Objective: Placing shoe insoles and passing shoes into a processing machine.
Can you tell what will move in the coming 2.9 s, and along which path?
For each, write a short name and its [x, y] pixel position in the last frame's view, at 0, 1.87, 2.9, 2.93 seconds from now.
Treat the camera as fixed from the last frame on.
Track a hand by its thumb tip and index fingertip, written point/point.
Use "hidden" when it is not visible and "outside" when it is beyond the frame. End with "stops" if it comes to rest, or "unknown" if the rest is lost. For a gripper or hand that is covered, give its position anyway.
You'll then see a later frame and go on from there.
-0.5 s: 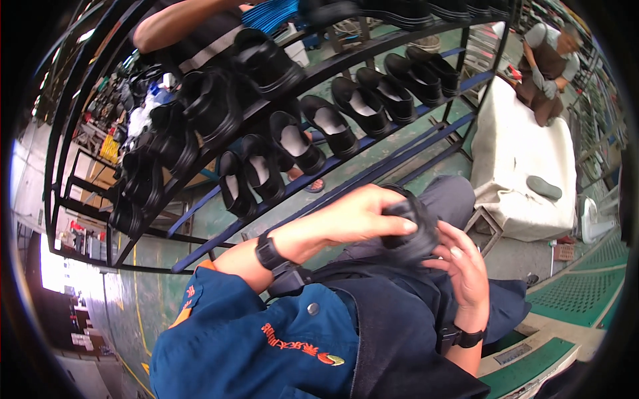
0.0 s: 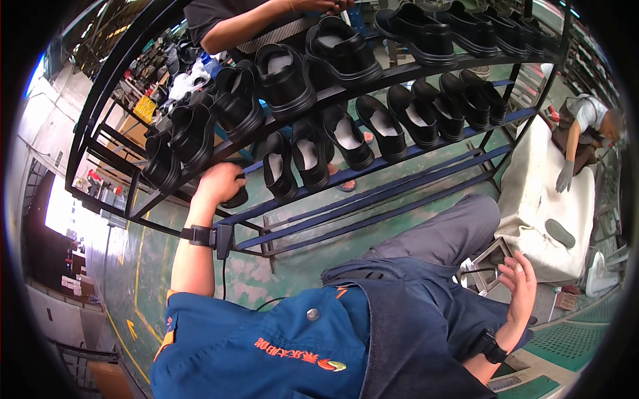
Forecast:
left hand: [245, 183]/[238, 178] [491, 231]/[496, 230] [509, 342]/[524, 350] [516, 344]/[532, 350]

